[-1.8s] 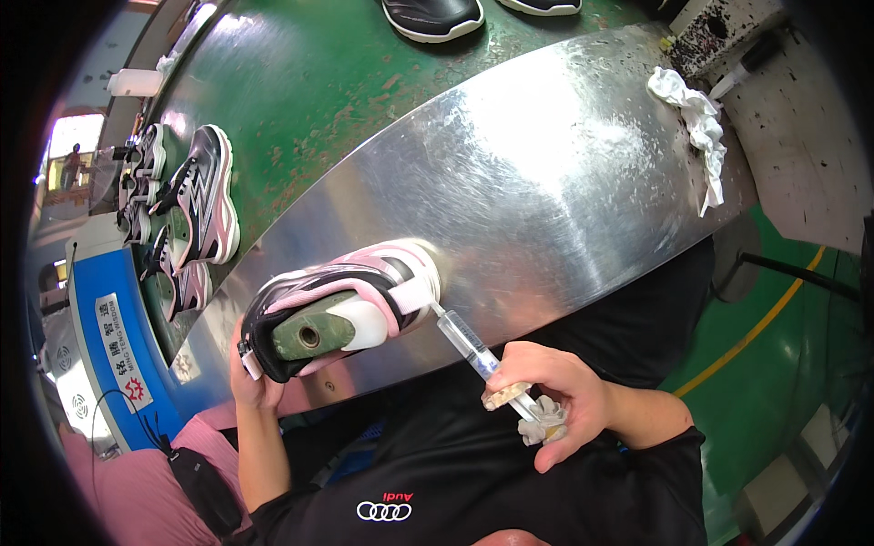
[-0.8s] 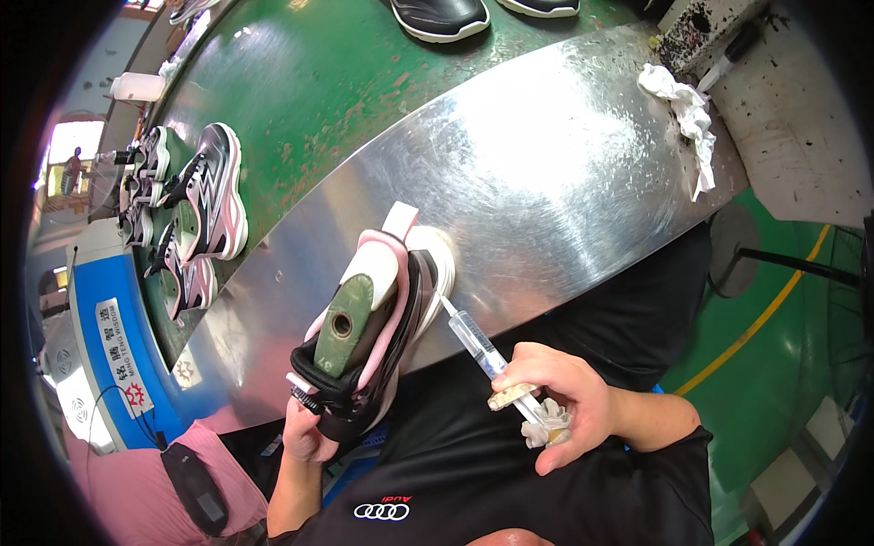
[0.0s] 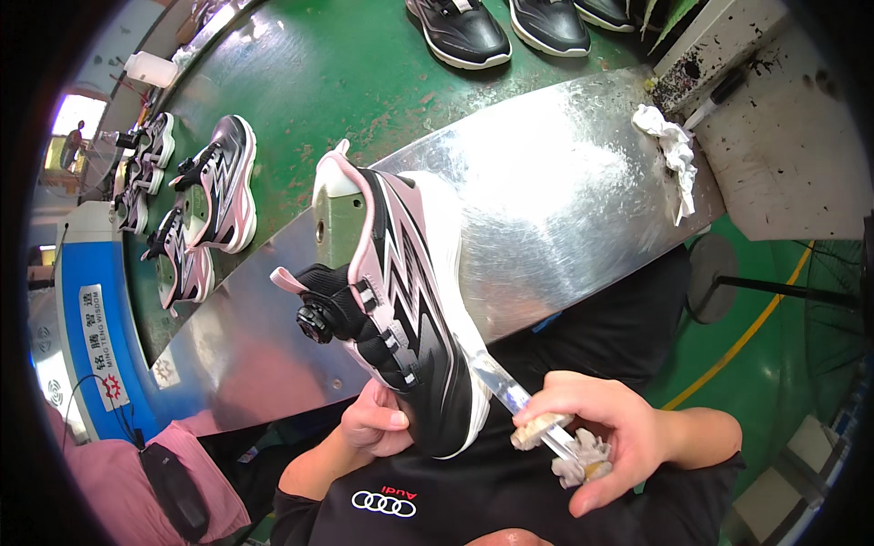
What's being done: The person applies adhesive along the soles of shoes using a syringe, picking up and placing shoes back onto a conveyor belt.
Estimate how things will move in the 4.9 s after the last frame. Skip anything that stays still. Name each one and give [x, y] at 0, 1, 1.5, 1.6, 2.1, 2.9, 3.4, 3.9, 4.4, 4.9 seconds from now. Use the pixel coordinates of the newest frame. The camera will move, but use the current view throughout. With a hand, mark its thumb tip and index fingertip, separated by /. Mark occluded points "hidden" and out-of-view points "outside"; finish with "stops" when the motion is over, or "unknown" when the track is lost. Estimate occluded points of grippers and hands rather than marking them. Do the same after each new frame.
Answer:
black and pink sneaker: [399, 303] [453, 281] [463, 268] [464, 266] [458, 255] [451, 253] [442, 252] [388, 314] [417, 24] [417, 24]
clear adhesive syringe: [519, 400] [640, 440] [623, 431] [618, 430] [595, 420] [581, 419] [581, 427] [604, 268] [588, 218] [585, 215]
left hand: [398, 425]/[433, 358] [511, 361]/[535, 323] [537, 330]/[550, 295] [536, 327]/[552, 293] [534, 324]/[564, 284] [533, 329]/[558, 293] [523, 326]/[548, 289] [371, 427]/[395, 351] [408, 167]/[421, 156] [229, 207]/[217, 192]
right hand: [561, 511]/[519, 421] outside/[633, 475] [584, 538]/[606, 467] [576, 529]/[597, 466] [549, 492]/[571, 451] [551, 465]/[555, 442] [544, 477]/[555, 452] [559, 320]/[597, 257] [547, 274]/[585, 213] [537, 279]/[577, 215]

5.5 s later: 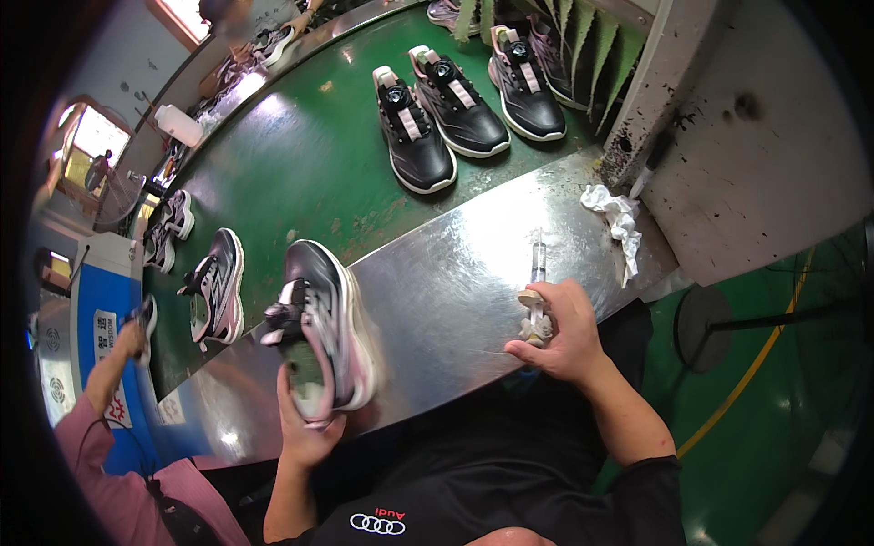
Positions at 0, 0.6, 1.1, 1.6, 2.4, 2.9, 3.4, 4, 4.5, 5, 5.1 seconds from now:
black and pink sneaker: [322, 330] [358, 318] [322, 353] [311, 392] [308, 390] [301, 376] [303, 363] [316, 349] [331, 347] [341, 350] [342, 351]
clear adhesive syringe: [537, 289] [564, 331] [476, 346] [353, 390] [373, 384] [391, 377] [409, 375] [429, 389] [449, 414] [466, 426] [468, 426]
left hand: [337, 413]/[277, 361] [315, 253]/[318, 252] [293, 340]/[290, 275] [325, 396]/[303, 316] [320, 391]/[295, 311] [299, 377]/[286, 298] [268, 353]/[297, 292] [258, 321]/[298, 271] [254, 311]/[288, 280] [260, 299]/[289, 276] [259, 299]/[287, 275]
right hand: [508, 346]/[530, 289] [546, 370]/[559, 308] [598, 474]/[485, 348] [493, 508]/[358, 389] [540, 498]/[376, 389] [530, 481]/[398, 380] [522, 467]/[422, 379] [513, 465]/[439, 395] [530, 489]/[457, 423] [536, 495]/[471, 434] [534, 494]/[472, 436]

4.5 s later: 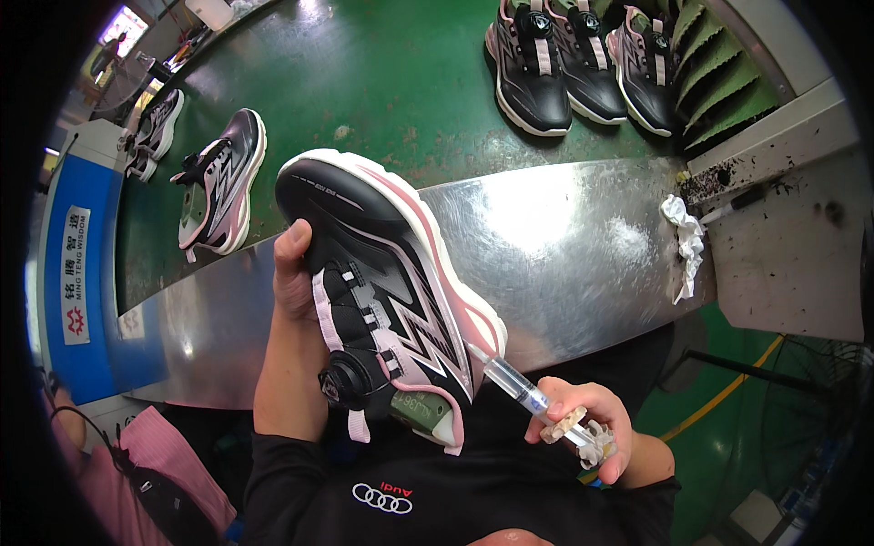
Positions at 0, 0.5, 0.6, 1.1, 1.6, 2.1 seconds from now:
black and pink sneaker: [392, 293] [390, 295] [390, 297] [372, 298] [352, 311] [359, 337]
clear adhesive syringe: [535, 401] [540, 414] [540, 413] [538, 410] [529, 380] [516, 387]
left hand: [285, 224]/[340, 190] [290, 207]/[337, 185] [290, 207]/[336, 183] [281, 212]/[311, 200] [255, 295]/[276, 276] [283, 384]/[278, 345]
right hand: [612, 487]/[544, 412] [602, 491]/[546, 424] [598, 490]/[545, 424] [582, 488]/[544, 423] [556, 465]/[532, 394] [539, 473]/[519, 401]

